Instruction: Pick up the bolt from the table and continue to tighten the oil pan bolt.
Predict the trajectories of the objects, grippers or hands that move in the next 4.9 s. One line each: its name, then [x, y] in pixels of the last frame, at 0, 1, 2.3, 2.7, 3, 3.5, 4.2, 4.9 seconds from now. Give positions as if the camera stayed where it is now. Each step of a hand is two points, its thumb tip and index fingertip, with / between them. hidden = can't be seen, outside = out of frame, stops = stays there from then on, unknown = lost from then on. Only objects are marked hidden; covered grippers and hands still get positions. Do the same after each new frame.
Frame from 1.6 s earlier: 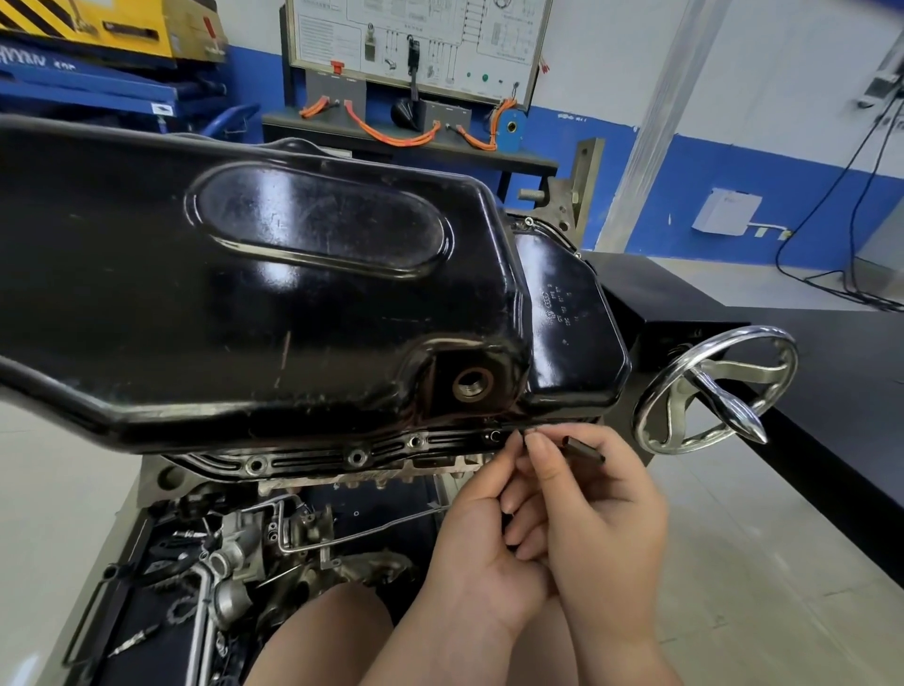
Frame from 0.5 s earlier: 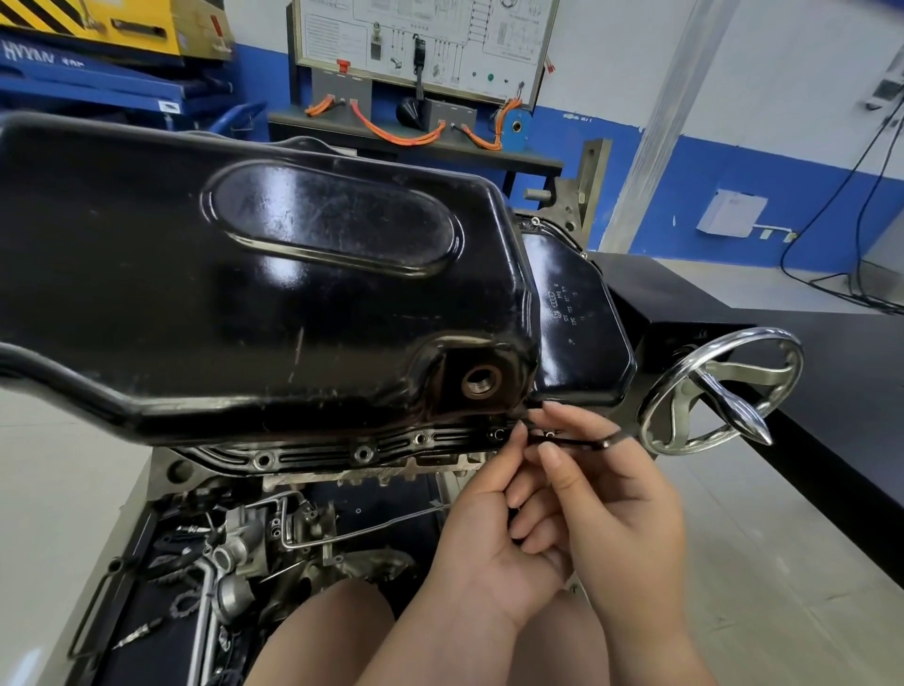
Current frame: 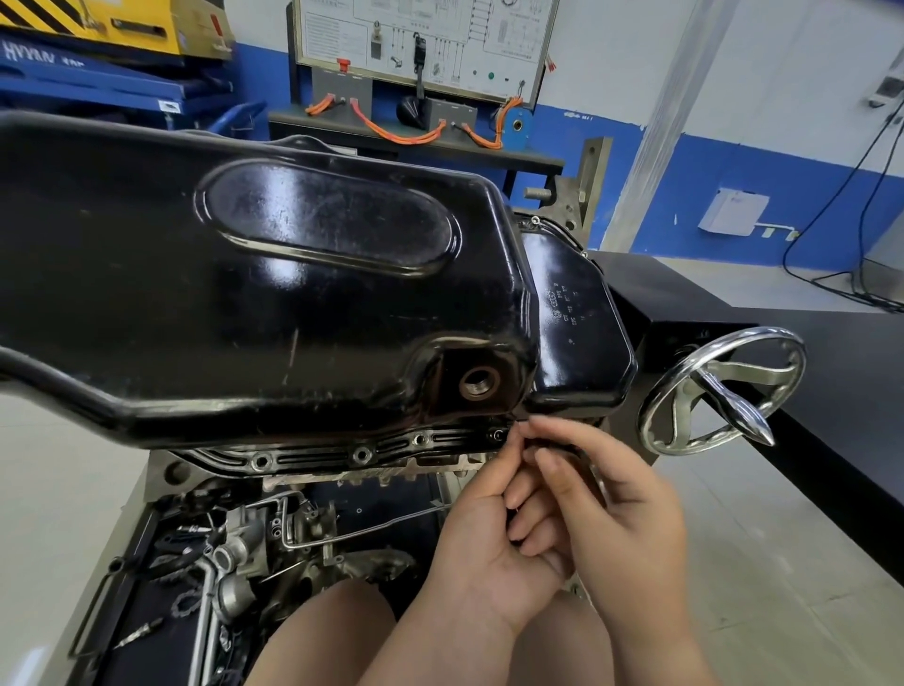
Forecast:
black L-shaped hex key: [562, 448] [560, 443] [574, 442] [575, 445] [580, 448] [594, 447] [588, 452] [523, 481]
handful of silver bolts: [510, 518] [514, 516] [522, 515] [522, 513] [520, 511] [531, 511] [488, 521] [445, 523]
left hand: [523, 431]/[524, 476] [529, 428]/[531, 472] [544, 439]/[558, 444] [541, 436]/[555, 446] [539, 434]/[548, 456] [550, 430]/[560, 449] [473, 430]/[545, 462] [433, 437]/[487, 482]
right hand: [535, 453]/[523, 427] [533, 453]/[531, 417] [582, 426]/[574, 438] [581, 396]/[666, 485] [591, 384]/[606, 485] [611, 385]/[602, 473] [541, 459]/[536, 491] [457, 494]/[466, 496]

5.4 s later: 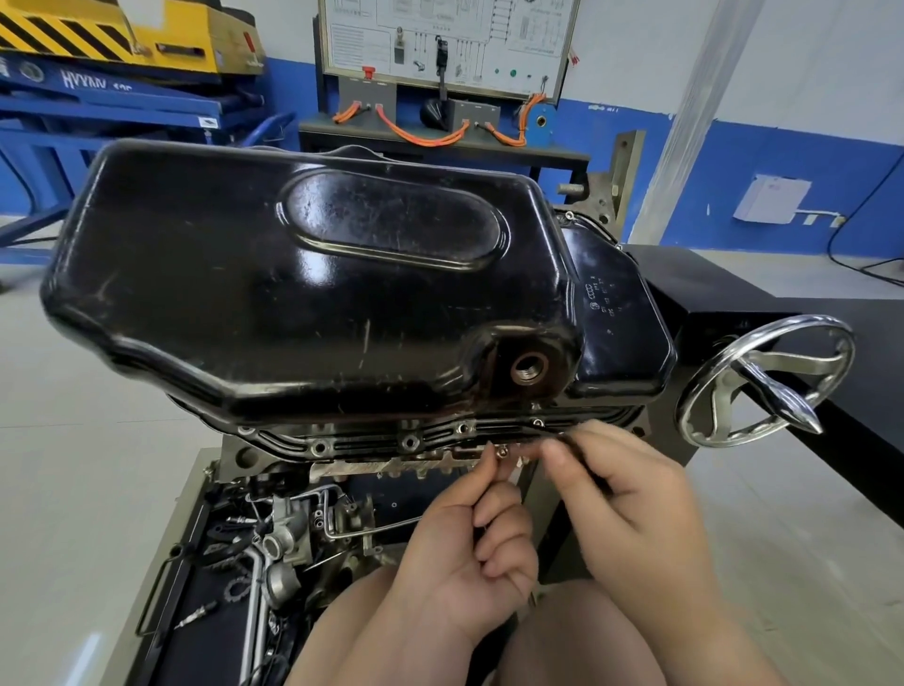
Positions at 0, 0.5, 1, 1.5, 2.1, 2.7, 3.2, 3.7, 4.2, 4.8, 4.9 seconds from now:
black L-shaped hex key: [579, 455] [604, 449] [582, 446] [582, 461] [567, 461] [555, 434] [560, 448] [535, 445] [538, 447] [527, 447] [540, 445]
handful of silver bolts: [479, 532] [474, 524] [471, 514] hidden hidden hidden hidden hidden hidden hidden hidden
silver socket-head bolt: [501, 451] [495, 445] [489, 439] [488, 436] [479, 430] [479, 423] [483, 426] [469, 427] stops
left hand: [491, 450]/[515, 459] [485, 441]/[502, 459] [483, 433]/[487, 462] [478, 429]/[481, 461] [468, 422]/[479, 445] [485, 428]/[490, 441] [486, 428]/[489, 448] [472, 426]/[480, 451] [471, 424]/[483, 451] [476, 422]/[490, 455] [480, 426]/[490, 456]
right hand: [542, 439]/[536, 476] [642, 422]/[582, 433] [555, 446]/[535, 431] [559, 457]/[536, 441] [543, 454]/[520, 445] [521, 417]/[519, 411] [522, 436]/[500, 415] [501, 432]/[504, 420] [505, 435]/[486, 419] [507, 438]/[496, 413] [503, 429]/[504, 414]

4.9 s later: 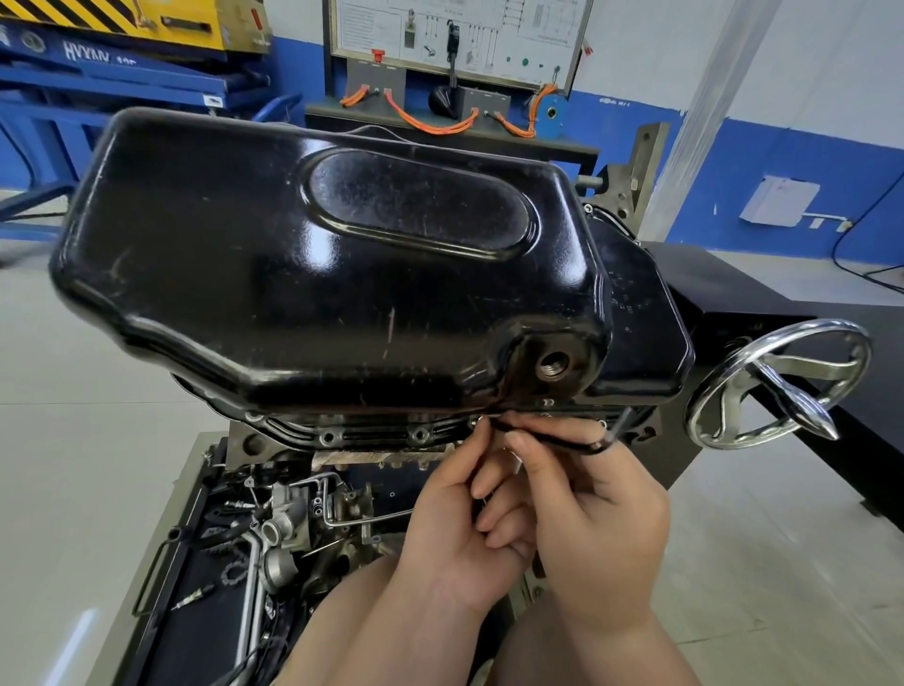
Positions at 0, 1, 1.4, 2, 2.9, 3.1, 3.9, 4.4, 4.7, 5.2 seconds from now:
black L-shaped hex key: [559, 443] [556, 448] [552, 447] [562, 455] [550, 448] [563, 452] [554, 452] [550, 464] [561, 454] [549, 457]
left hand: [493, 421]/[504, 452] [498, 425]/[509, 458] [493, 422]/[497, 472] [499, 428]/[505, 470] [499, 428]/[509, 464] [498, 429]/[511, 458] [496, 428]/[501, 465] [500, 432]/[495, 473] [508, 437]/[511, 456] [491, 427]/[504, 452]
right hand: [521, 425]/[523, 410] [522, 435]/[520, 418] [525, 435]/[505, 416] [523, 436]/[508, 423] [529, 444]/[508, 416] [523, 436]/[515, 425] [513, 442]/[503, 415] [509, 447]/[508, 420] [513, 437]/[513, 426] [508, 440]/[508, 429]

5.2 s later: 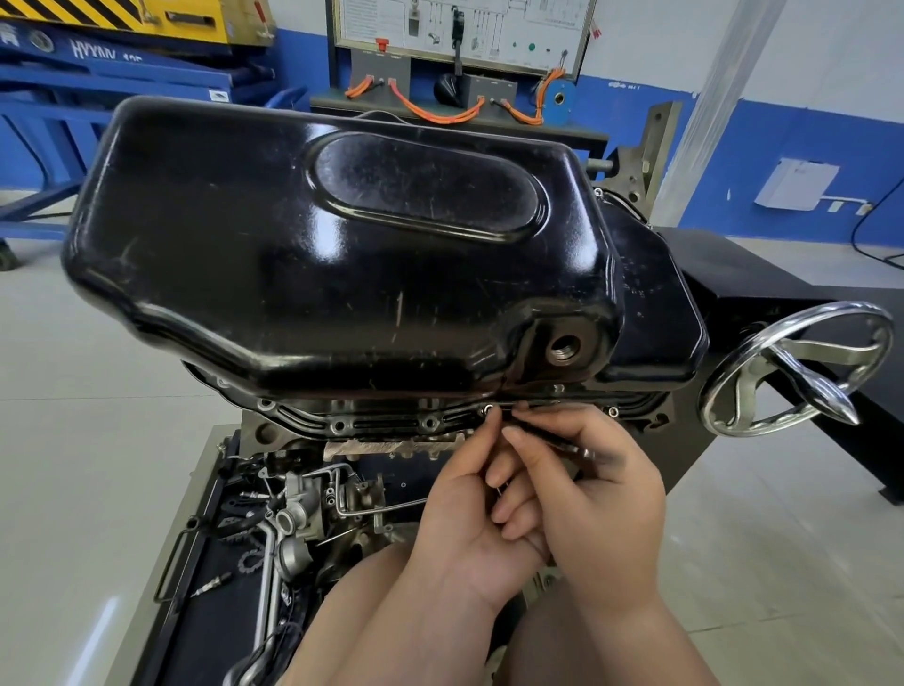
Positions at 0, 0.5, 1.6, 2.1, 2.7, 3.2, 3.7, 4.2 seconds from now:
black L-shaped hex key: [559, 441] [564, 449] [560, 449] [550, 442] [554, 455] [554, 452] [559, 441] [557, 423]
left hand: [501, 413]/[514, 437] [511, 416]/[522, 440] [508, 419]/[513, 438] [507, 415]/[523, 422] [500, 416]/[500, 456] [503, 413]/[514, 433] [502, 414]/[511, 437] [510, 409]/[523, 423]
right hand: [518, 425]/[518, 414] [508, 433]/[510, 415] [505, 429]/[512, 417] [510, 435]/[514, 424] [509, 437]/[503, 412] [510, 436]/[504, 403] [507, 421]/[513, 411] [534, 454]/[543, 408]

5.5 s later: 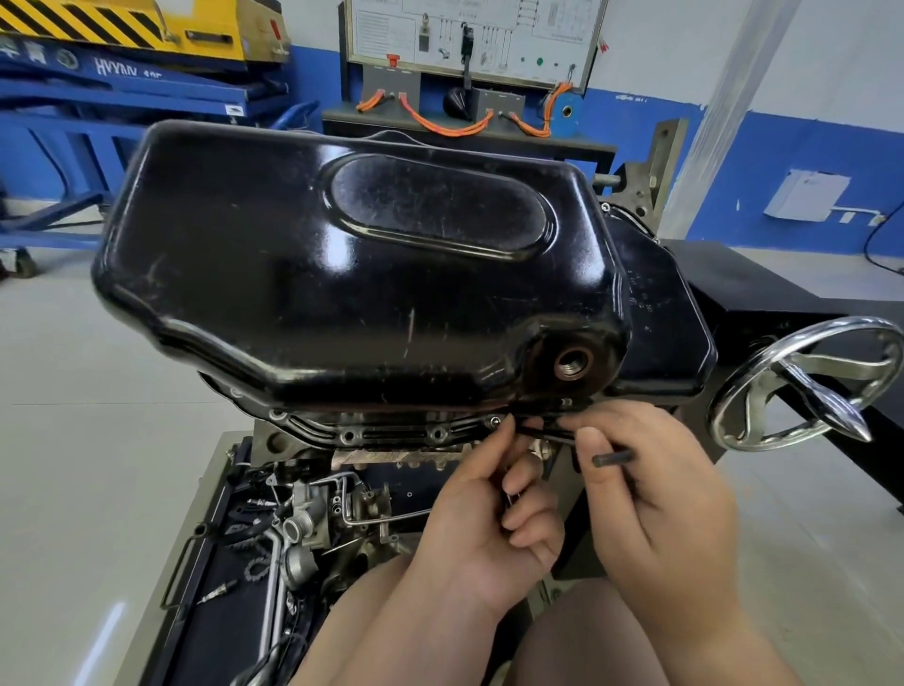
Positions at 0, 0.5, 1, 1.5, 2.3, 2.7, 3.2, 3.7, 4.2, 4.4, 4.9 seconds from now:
black L-shaped hex key: [565, 438] [537, 483] [493, 502] [482, 502] [502, 449] [521, 434] [563, 462] [543, 472] [534, 469] stops
handful of silver bolts: [504, 495] [497, 497] [467, 504] [461, 509] [447, 521] [440, 504] stops
silver socket-head bolt: hidden hidden hidden hidden [465, 457] [464, 452] [458, 448] [453, 446] [447, 435] [446, 431] [441, 441]
left hand: [521, 419]/[537, 439] [485, 430]/[557, 432] [466, 443]/[518, 434] [454, 442]/[510, 435] [472, 453]/[475, 473] [469, 435]/[471, 450] [452, 445]/[462, 450] [455, 445]/[459, 461] [463, 451]/[462, 448] [448, 439]/[458, 448] [457, 438]/[461, 440]
right hand: [590, 422]/[563, 427] [501, 483]/[503, 478] [471, 504]/[467, 498] [459, 507]/[447, 489] [475, 457]/[451, 450] [506, 431]/[481, 452] [610, 438]/[556, 456] [526, 464]/[509, 456] [515, 461]/[492, 450] stops

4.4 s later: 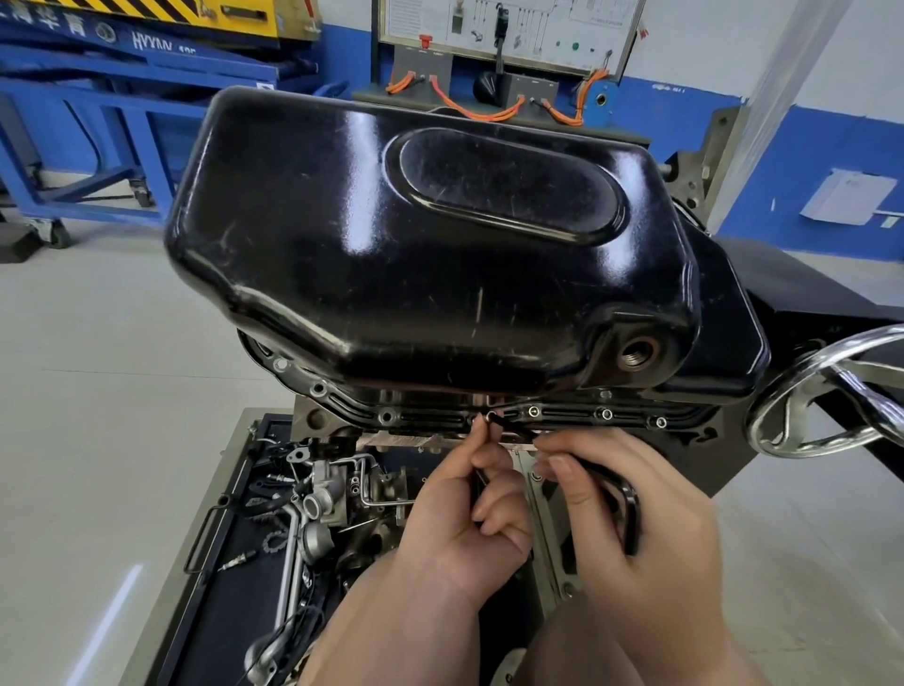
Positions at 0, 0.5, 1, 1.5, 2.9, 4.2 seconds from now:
black L-shaped hex key: [582, 461] [581, 456] [561, 446] [574, 440] [555, 446] [549, 460]
left hand: [488, 424]/[497, 434] [501, 424]/[501, 426] [506, 419]/[510, 424] [525, 421]/[516, 445] [485, 424]/[500, 444] [486, 422]/[504, 440]
right hand: [561, 451]/[535, 441] [562, 444]/[534, 439] [535, 438]/[527, 419] [539, 427]/[522, 403] [517, 429]/[509, 409] [517, 453]/[495, 417]

